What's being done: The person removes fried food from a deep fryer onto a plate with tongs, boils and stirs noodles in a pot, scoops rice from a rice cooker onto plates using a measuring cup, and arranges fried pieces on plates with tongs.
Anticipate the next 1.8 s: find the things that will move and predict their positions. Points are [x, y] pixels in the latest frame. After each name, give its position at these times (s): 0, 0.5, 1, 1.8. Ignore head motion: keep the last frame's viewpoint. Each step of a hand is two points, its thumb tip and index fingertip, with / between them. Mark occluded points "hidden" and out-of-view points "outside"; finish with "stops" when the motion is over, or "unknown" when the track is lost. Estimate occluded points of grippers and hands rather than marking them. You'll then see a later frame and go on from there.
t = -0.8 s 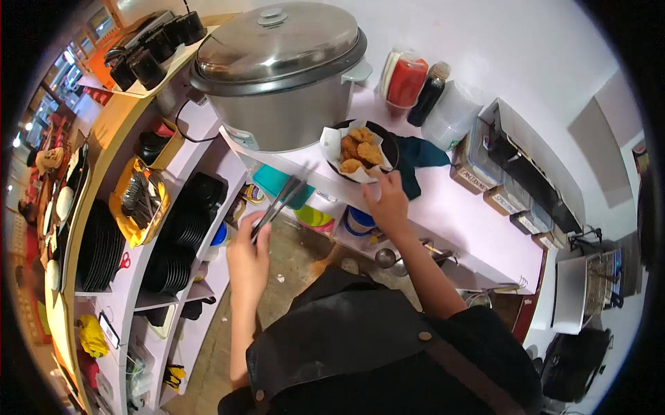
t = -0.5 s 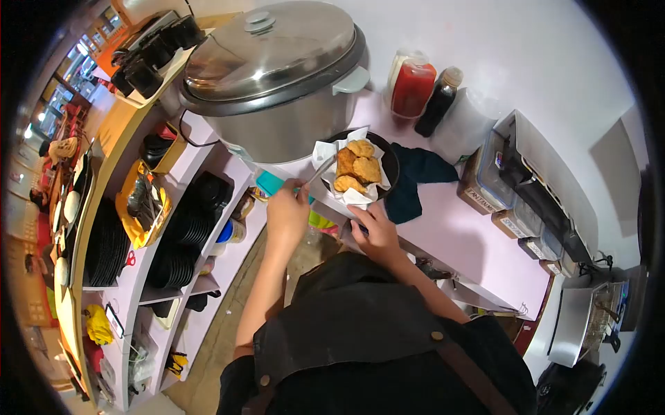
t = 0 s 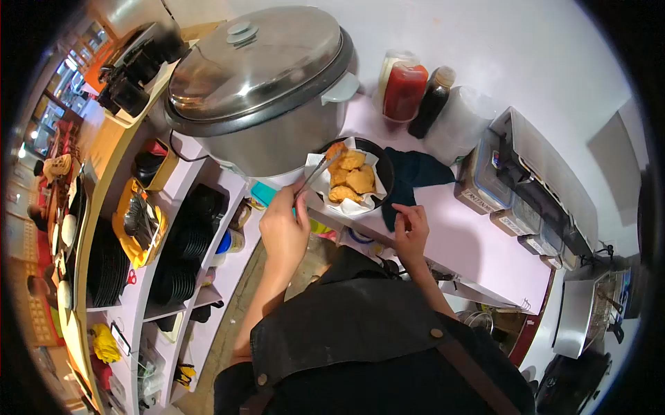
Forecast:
metal tongs: [313, 176] [319, 201] [226, 253] [61, 237]
black paper-lined bowl of fried food: [351, 176] [348, 178] [269, 226] [110, 285]
orange-brown fried piece: [335, 153] [340, 177] [234, 221] [67, 225]
left hand: [302, 193]/[299, 185] [315, 225]/[315, 210] [225, 274]/[218, 265] [59, 239]/[59, 245]
right hand: [399, 216]/[395, 207] [389, 182]/[382, 170] [322, 216]/[309, 199] [131, 280]/[127, 260]

